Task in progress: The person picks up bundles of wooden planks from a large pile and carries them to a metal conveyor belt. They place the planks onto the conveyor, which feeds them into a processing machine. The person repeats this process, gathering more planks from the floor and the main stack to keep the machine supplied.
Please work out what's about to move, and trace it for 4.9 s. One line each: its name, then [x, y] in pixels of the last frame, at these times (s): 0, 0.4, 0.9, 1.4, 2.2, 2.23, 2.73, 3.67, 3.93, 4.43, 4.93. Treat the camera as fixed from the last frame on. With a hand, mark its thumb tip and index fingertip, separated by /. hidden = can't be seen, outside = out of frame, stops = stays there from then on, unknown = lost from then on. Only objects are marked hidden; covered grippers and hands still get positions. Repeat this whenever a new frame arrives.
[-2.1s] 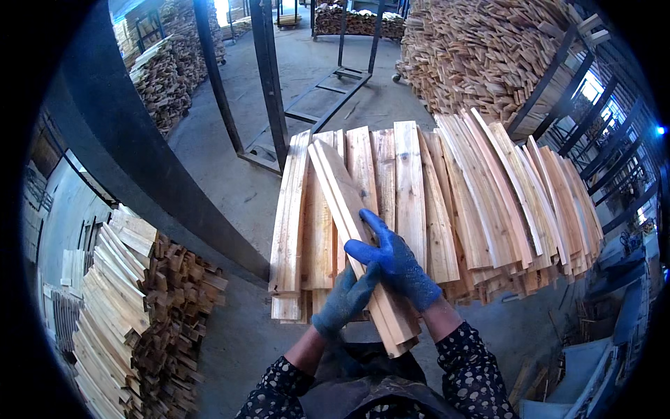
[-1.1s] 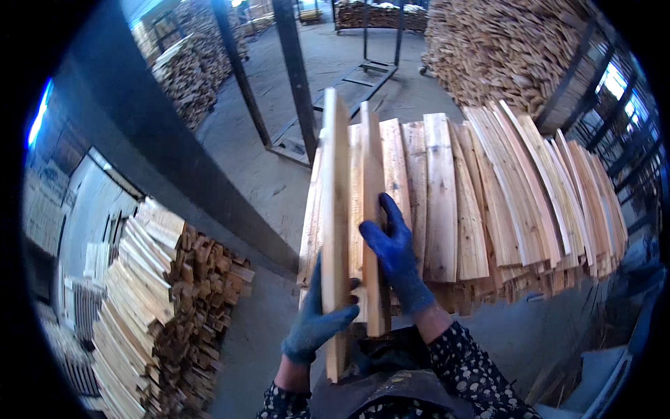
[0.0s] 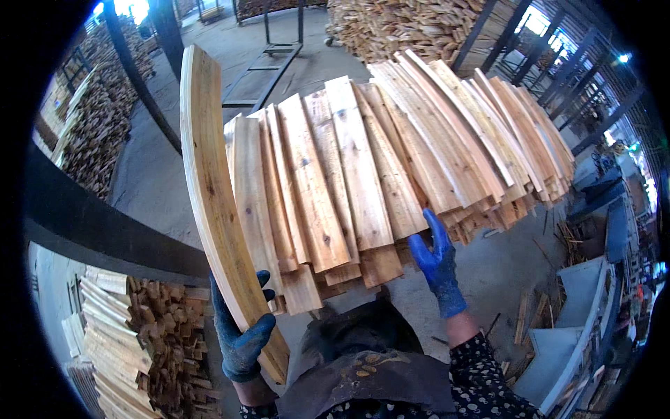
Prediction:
bundle of wooden planks: [222, 220] [272, 207] [271, 223] [343, 204] [270, 189] [267, 184] [232, 166] [204, 152] [181, 167] [201, 165] [265, 176]
pale knotty plank: [358, 162] [372, 151] [426, 157] [415, 165] [255, 207] [249, 201] [217, 177] [185, 170] [163, 185] [187, 176] [260, 180]
whitish wooden plank: hidden hidden [359, 162] [359, 162] [359, 162] [359, 162] [331, 157] [282, 167] [273, 177] stops
grainy knotty plank: hidden hidden hidden hidden [327, 166] [327, 166] [327, 166] [327, 166] [327, 166] [332, 177] [373, 166]
left hand: [269, 318]/[222, 262] [305, 295]/[264, 240] [318, 301]/[272, 249] [366, 240]/[346, 212] [306, 241]/[289, 219] [298, 237]/[277, 213] [255, 239]/[244, 211] [210, 229]/[213, 200] [201, 254]/[191, 216] [215, 244]/[207, 214] [278, 217]/[271, 198]
right hand: [413, 235]/[427, 212] [380, 222]/[400, 191] [482, 205]/[478, 182] [480, 226]/[469, 206] [395, 210]/[397, 182] [382, 204]/[387, 175] [318, 204]/[326, 176] [260, 226]/[256, 204] [296, 202]/[302, 174] [335, 181]/[343, 159] [400, 189]/[406, 157]

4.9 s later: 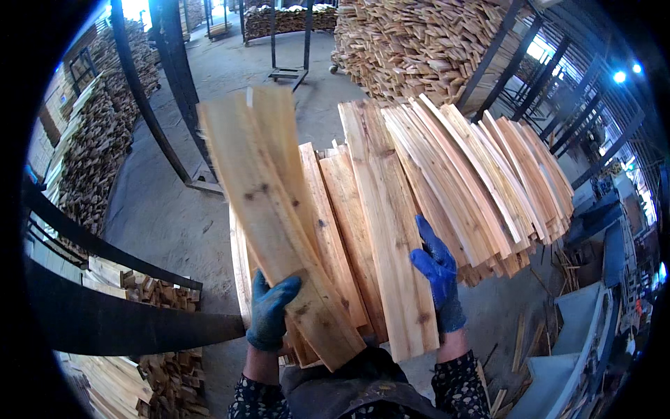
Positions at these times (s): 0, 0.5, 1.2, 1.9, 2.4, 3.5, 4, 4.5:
bundle of wooden planks: [281, 236] [296, 264] [286, 244] [169, 209] [218, 253] [280, 277] [290, 277] [290, 272]
grainy knotty plank: [390, 230] [307, 247] [282, 249] hidden hidden hidden hidden hidden
orange wooden plank: [351, 236] [351, 236] [351, 236] [351, 236] [356, 243] [272, 279] [285, 280] [287, 274]
reddish knotty plank: [404, 216] [404, 216] [404, 216] [404, 216] [404, 216] [404, 216] [398, 204] [361, 237]
left hand: [294, 280]/[285, 257] [277, 260]/[293, 254] [289, 288]/[289, 263] [235, 270]/[241, 244] [221, 287]/[262, 252] [239, 270]/[262, 253] [256, 266]/[269, 254] [259, 269]/[272, 257]
right hand: [415, 254]/[422, 221] [325, 258]/[318, 229] [304, 249]/[304, 220] [249, 303]/[275, 195] [359, 250]/[374, 221] [286, 270]/[295, 236] [382, 237]/[396, 205] [371, 271]/[371, 231]

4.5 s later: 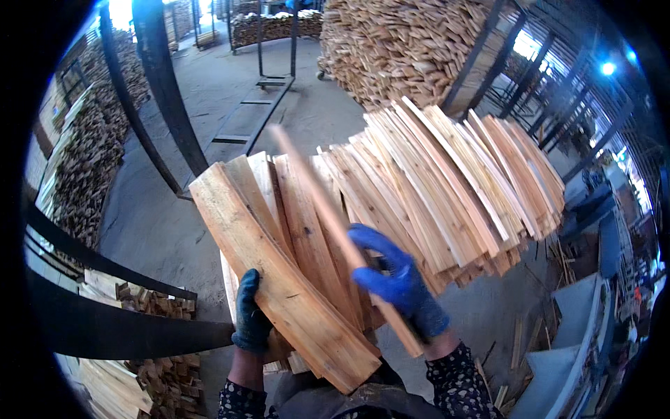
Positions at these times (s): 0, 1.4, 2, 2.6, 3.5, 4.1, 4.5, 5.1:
bundle of wooden planks: [281, 278] [273, 285] [277, 285] [288, 276] [267, 273] [411, 217] [553, 280] [569, 297]
reddish knotty plank: [345, 241] [270, 288] hidden hidden hidden hidden hidden hidden
left hand: [250, 276]/[262, 263] [227, 274]/[249, 256] [228, 276]/[243, 257] [238, 276]/[253, 258] [222, 281]/[237, 262] [365, 291]/[337, 259] [522, 311]/[512, 292] [555, 298]/[551, 289]
right hand: [358, 274]/[357, 235] [392, 202]/[387, 185] [251, 283]/[246, 241] [442, 197]/[443, 170] [289, 310]/[285, 237] [459, 345]/[456, 250] [539, 324]/[533, 301] [558, 313]/[548, 306]

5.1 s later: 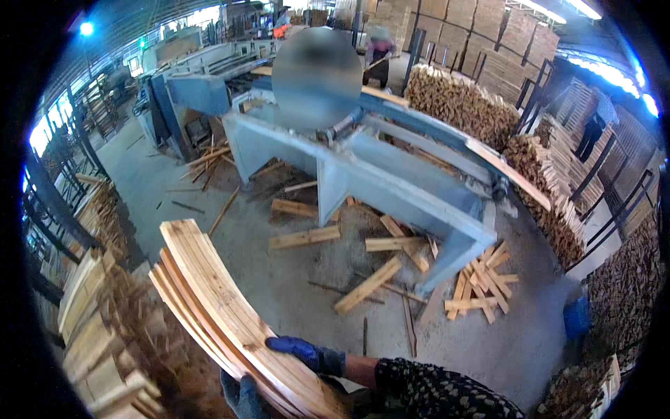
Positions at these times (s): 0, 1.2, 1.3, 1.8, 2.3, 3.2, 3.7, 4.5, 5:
bundle of wooden planks: [232, 319] [148, 169] [136, 169] [98, 205] [78, 239] [79, 241] [79, 241] hidden hidden
left hand: [244, 375]/[228, 362] [148, 172]/[145, 187] [138, 171]/[135, 187] [102, 204]/[99, 221] [77, 234]/[79, 255] [130, 224]/[137, 232] [170, 226]/[178, 229] [173, 288]/[183, 305] [128, 348]/[117, 369]
right hand: [267, 340]/[257, 351] [164, 157]/[163, 169] [151, 158]/[150, 171] [104, 197]/[107, 208] [82, 234]/[84, 243] [93, 243]/[93, 244] [114, 227]/[116, 229] [104, 305]/[103, 319] [89, 330]/[80, 337]

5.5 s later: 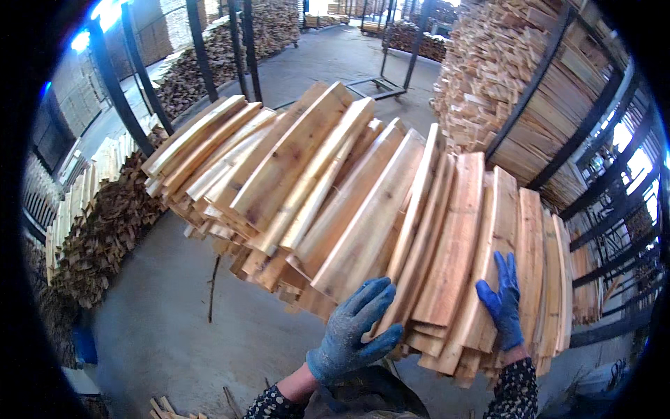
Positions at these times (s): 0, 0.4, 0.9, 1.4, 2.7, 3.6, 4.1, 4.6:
bundle of wooden planks: hidden hidden [293, 153] [300, 146] [228, 156] [245, 174] [235, 158] [241, 175]
pinkish wooden plank: hidden hidden hidden hidden [289, 155] [295, 155] [237, 155] [242, 174]
left hand: [397, 330]/[393, 292] [290, 215]/[265, 163] [269, 186]/[259, 144] [290, 193]/[286, 139] [218, 146]/[247, 153] [239, 163]/[256, 172] [225, 151]/[252, 165] [228, 160]/[250, 176]
right hand: [480, 285]/[500, 255] [484, 283]/[502, 258] [431, 228]/[443, 199] [296, 152]/[324, 159] [271, 185]/[300, 150] [277, 159]/[326, 159] [217, 175]/[250, 163] [209, 182]/[240, 181]

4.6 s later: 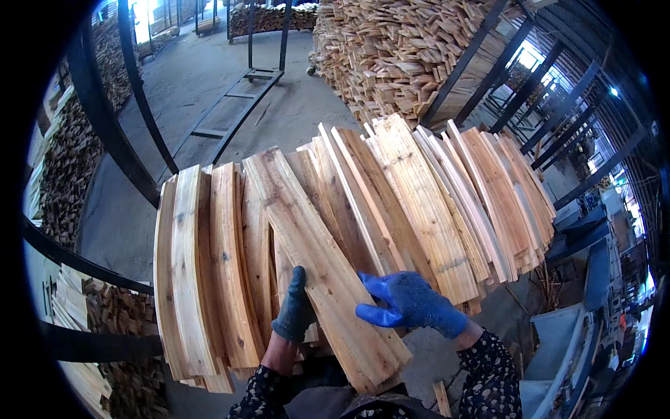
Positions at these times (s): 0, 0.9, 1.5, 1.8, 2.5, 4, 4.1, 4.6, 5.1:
bundle of wooden planks: [325, 270] [328, 266] [329, 276] [324, 269] [319, 268] [315, 271] [311, 271] [311, 274] [302, 275]
pale plank with gray marks: [427, 209] [392, 203] [346, 237] [320, 260] [311, 264] hidden hidden hidden hidden
light yellow plank: hidden hidden [418, 214] [418, 214] [418, 214] [402, 220] [389, 219] [421, 213] [398, 215]
left hand: [298, 267]/[323, 262] [313, 257]/[309, 243] [281, 250]/[296, 238] [284, 250]/[304, 240] [279, 254]/[300, 244] [279, 257]/[292, 247] [275, 257]/[288, 247] [277, 261]/[290, 252] [265, 265]/[280, 258]
right hand: [363, 310]/[366, 277] [396, 232]/[409, 197] [365, 262]/[360, 239] [338, 279]/[353, 254] [365, 231]/[373, 205] [405, 239]/[412, 210] [388, 240]/[400, 218] [429, 225]/[440, 214] [399, 217]/[417, 194]

